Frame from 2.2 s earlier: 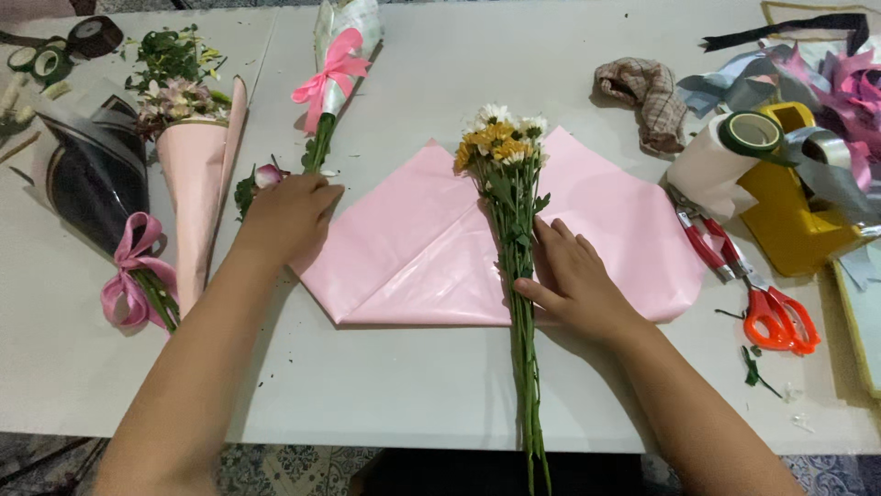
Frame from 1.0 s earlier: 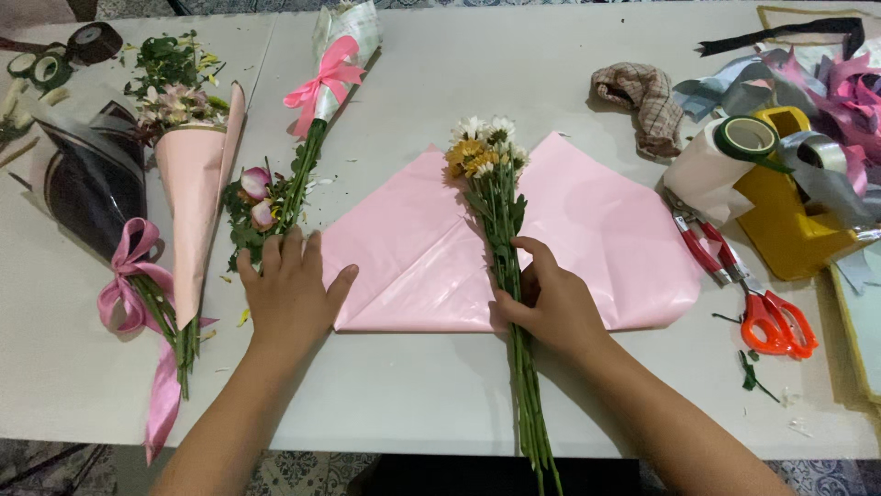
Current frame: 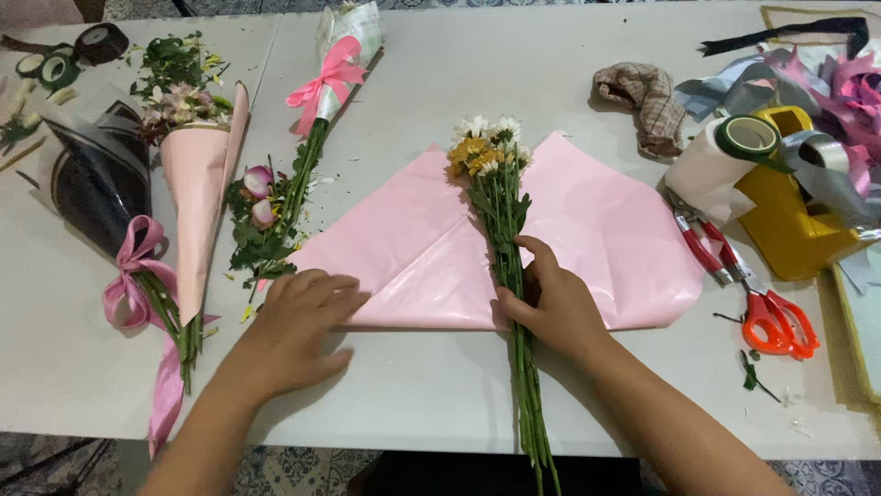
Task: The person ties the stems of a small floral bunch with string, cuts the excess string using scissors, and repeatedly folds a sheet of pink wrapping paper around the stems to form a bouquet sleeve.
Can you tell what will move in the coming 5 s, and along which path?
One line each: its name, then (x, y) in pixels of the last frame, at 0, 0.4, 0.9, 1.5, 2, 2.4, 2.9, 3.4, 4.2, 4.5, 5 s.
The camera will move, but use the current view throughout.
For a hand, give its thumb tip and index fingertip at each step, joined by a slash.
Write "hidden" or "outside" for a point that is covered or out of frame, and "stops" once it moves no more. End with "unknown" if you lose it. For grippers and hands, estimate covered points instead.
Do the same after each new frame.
white and yellow flower bunch: (507, 259) (508, 260) (506, 260) (499, 260) (499, 259) (499, 259) (499, 259) (507, 254) (520, 325) (518, 321) (510, 257)
pink wrapping paper sheet: (489, 248) (492, 246) (485, 247) (483, 246) (485, 246) (485, 247) (485, 243) (490, 241) (554, 227) (553, 218) (534, 230)
left hand: (344, 352)/(363, 310) (364, 332)/(381, 304) (419, 346)/(392, 283) (437, 314)/(439, 271) (446, 325)/(432, 265) (406, 319)/(406, 270) (484, 326)/(497, 265) (378, 332)/(413, 307) (557, 192)/(549, 203) (543, 200)/(550, 173) (484, 285)/(508, 267)
right hand: (505, 293)/(519, 244) (503, 295)/(518, 244) (501, 291)/(517, 243) (520, 332)/(516, 321) (537, 348)/(529, 334) (658, 354)/(647, 323) (527, 338)/(525, 302) (497, 284)/(499, 275) (514, 287)/(524, 277) (510, 281)/(519, 260) (498, 288)/(514, 252)

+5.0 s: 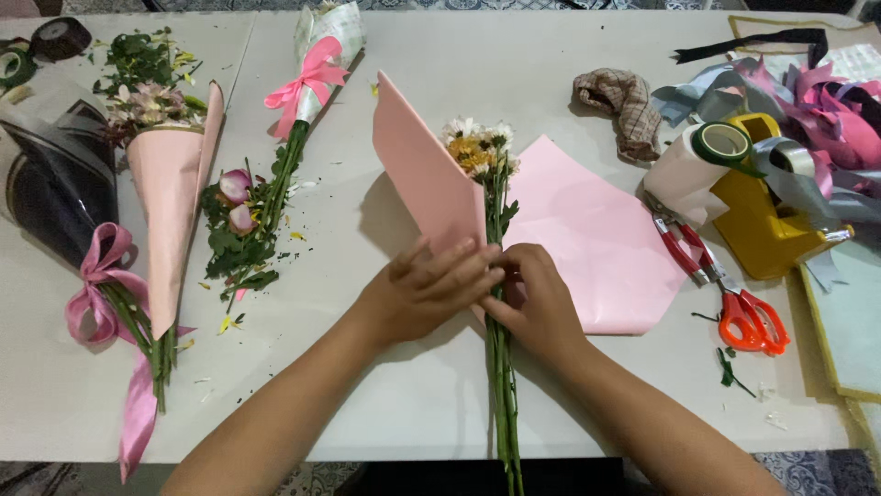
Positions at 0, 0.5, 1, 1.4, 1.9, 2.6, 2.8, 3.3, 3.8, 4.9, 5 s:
white and yellow flower bunch: (496, 262) (495, 250) (480, 239) (479, 259) (479, 271) (475, 277) (476, 284) (476, 348) (475, 349) (483, 348) (483, 348)
pink wrapping paper sheet: (520, 234) (515, 234) (507, 228) (502, 215) (498, 216) (498, 217) (502, 217) (495, 221) (496, 216) (460, 180) (460, 179)
left hand: (471, 290)/(494, 272) (440, 303)/(439, 298) (467, 286)/(461, 270) (484, 270)/(487, 243) (475, 277)/(483, 265) (474, 282)/(478, 270) (485, 309)/(483, 270) (478, 307)/(475, 265) (479, 308)/(476, 265) (466, 279)/(441, 283) (459, 270)/(418, 241)
right hand: (483, 293)/(499, 256) (490, 275)/(497, 257) (473, 274)/(476, 247) (485, 288)/(490, 226) (481, 290)/(497, 248) (483, 296)/(477, 247) (507, 309)/(501, 263) (570, 317)/(566, 311) (570, 279)/(563, 281) (473, 309)/(490, 296) (473, 308)/(490, 301)

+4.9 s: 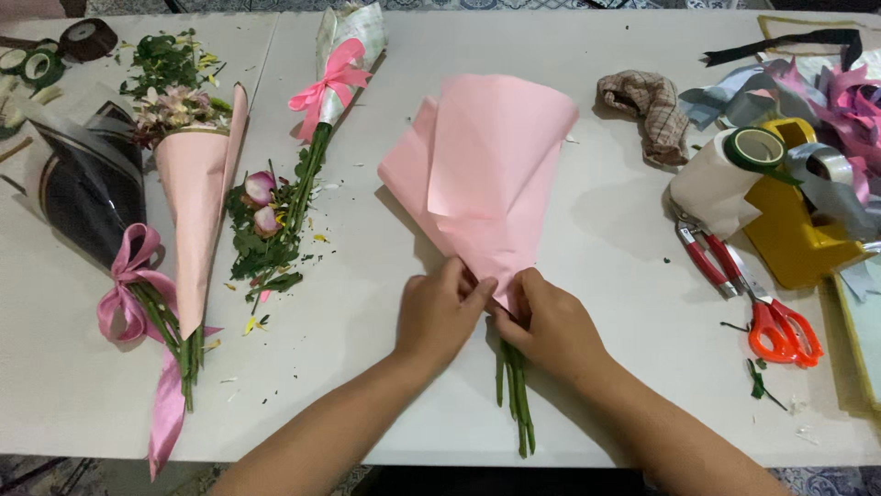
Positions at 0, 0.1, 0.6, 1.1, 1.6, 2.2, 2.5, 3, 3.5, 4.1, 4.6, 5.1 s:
white and yellow flower bunch: (512, 358) (511, 358) (511, 360) (517, 359) (515, 353) (513, 352) (515, 345) (528, 353) (525, 357) (524, 361) (535, 354) (538, 338)
pink wrapping paper sheet: (489, 186) (489, 186) (489, 190) (494, 179) (496, 168) (486, 177) (500, 171) (502, 160) (471, 170) (478, 181) (515, 170) (512, 165)
left hand: (496, 288)/(469, 290) (488, 278)/(445, 247) (486, 272)/(460, 233) (498, 261)/(427, 214) (504, 286)/(495, 284) (492, 275)/(451, 235) (497, 269)/(496, 264) (521, 298)/(514, 292) (502, 312)/(508, 296) (467, 250)/(460, 288) (486, 253)/(478, 241) (524, 300)/(521, 263)
right hand: (499, 317)/(516, 304) (499, 316)/(517, 309) (496, 312)/(516, 311) (504, 299)/(523, 302) (512, 293)/(523, 297) (501, 301)/(501, 274) (505, 291)/(521, 278) (526, 281)/(524, 273) (509, 291)/(504, 292) (510, 307)/(523, 293) (522, 292)/(540, 288) (534, 272)/(532, 274)

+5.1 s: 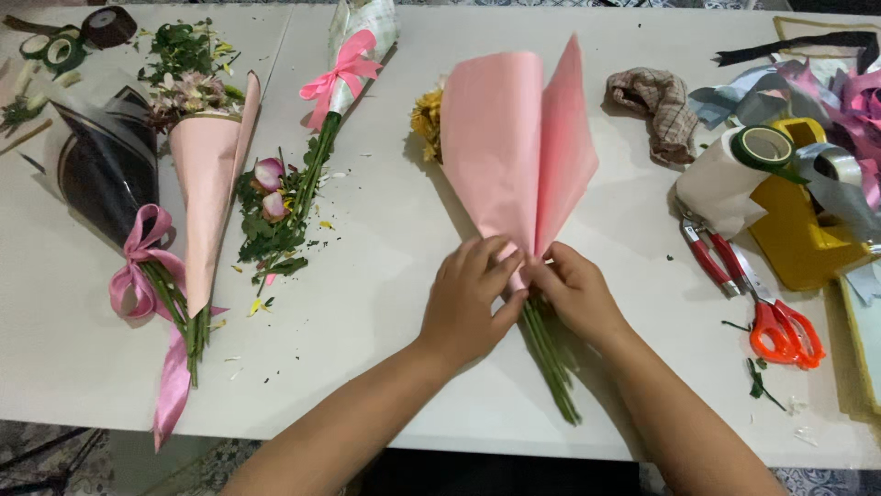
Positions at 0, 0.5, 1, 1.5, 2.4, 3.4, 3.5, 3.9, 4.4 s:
white and yellow flower bunch: (537, 331) (546, 340) (530, 338) (532, 336) (534, 358) (537, 350) (523, 337) (443, 345) (365, 377)
pink wrapping paper sheet: (516, 158) (524, 173) (536, 180) (530, 172) (446, 185) (469, 165) (468, 169) (466, 190) (465, 227)
left hand: (524, 292)/(522, 255) (527, 300)/(544, 249) (517, 288)/(510, 257) (520, 285)/(516, 259) (460, 258)/(460, 250) (522, 239)/(474, 228) (508, 248)/(485, 245) (445, 274)/(455, 281) (394, 298)/(409, 303)
right hand: (535, 265)/(534, 268) (549, 253)/(553, 274) (563, 258)/(574, 286) (562, 250)/(564, 269) (495, 320)/(511, 283) (510, 290)/(515, 251) (503, 294)/(513, 250) (550, 250)/(555, 228) (573, 213)/(575, 205)

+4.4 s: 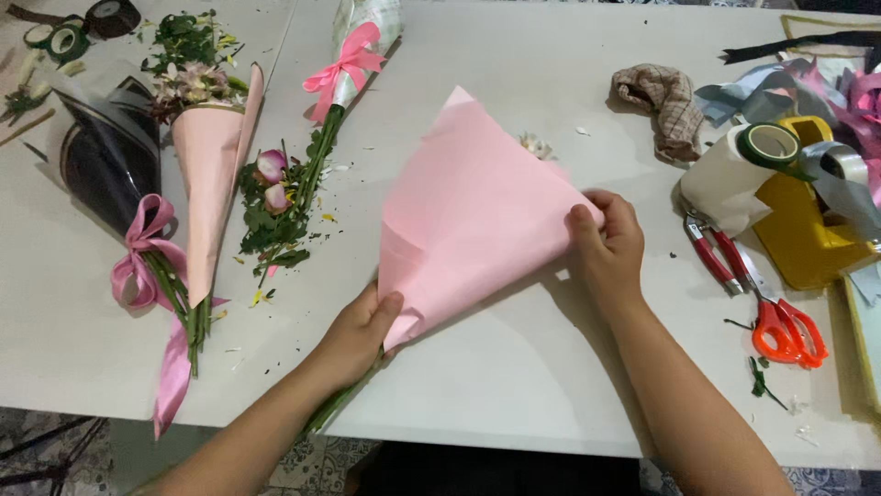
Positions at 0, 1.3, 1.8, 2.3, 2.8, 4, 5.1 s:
white and yellow flower bunch: (369, 369) (344, 348) (356, 360) (351, 367) (354, 371) (338, 377) (596, 141)
pink wrapping paper sheet: (471, 220) (546, 241) (562, 263) (573, 268) (582, 284) (575, 277) (555, 245)
left hand: (398, 290)/(413, 295) (462, 300)/(476, 267) (479, 348)/(495, 303) (480, 346)/(487, 310) (483, 339)/(472, 294) (452, 308)/(444, 286) (440, 275)/(455, 291)
right hand: (579, 207)/(581, 199) (512, 346)/(521, 334) (547, 340)/(546, 342) (561, 338)/(560, 331) (557, 382)/(544, 374) (544, 398)/(543, 382) (493, 291)/(462, 276)

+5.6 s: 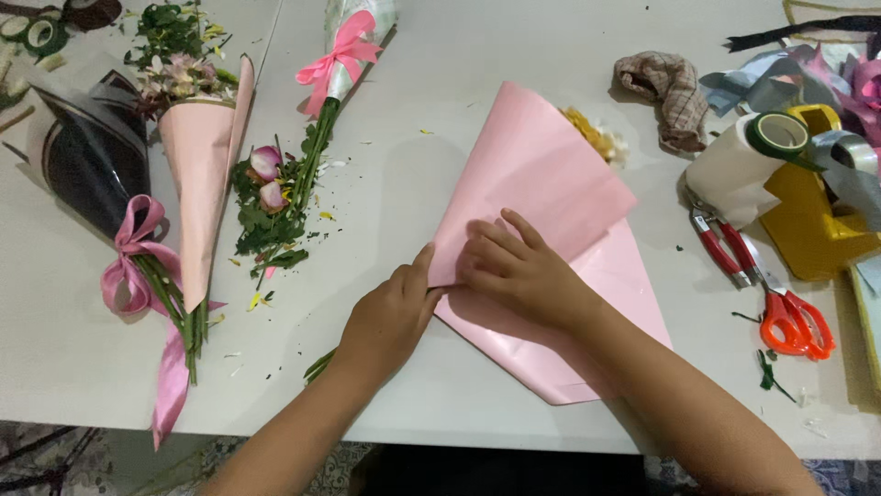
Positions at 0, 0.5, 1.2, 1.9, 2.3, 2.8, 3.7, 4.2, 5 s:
white and yellow flower bunch: (589, 135) (588, 127) (324, 350) (334, 351) (610, 183) (624, 192) (656, 244) (618, 184) (613, 151)
pink wrapping paper sheet: (551, 234) (548, 227) (557, 234) (586, 294) (587, 273) (594, 281) (600, 321) (584, 276) (587, 232)
left hand: (437, 290)/(426, 247) (421, 284)/(446, 257) (421, 290)/(436, 274) (455, 311)/(461, 277) (465, 274)/(459, 305) (452, 306)/(468, 285) (431, 328)/(458, 296) (455, 310)/(444, 284) (456, 291)/(498, 246)
right hand: (467, 269)/(461, 272) (480, 258)/(479, 264) (462, 299)/(463, 249) (541, 349)/(550, 353) (559, 387)/(546, 308) (563, 395)/(578, 350) (625, 206)/(615, 199) (724, 194)/(743, 226) (546, 317)/(535, 301)

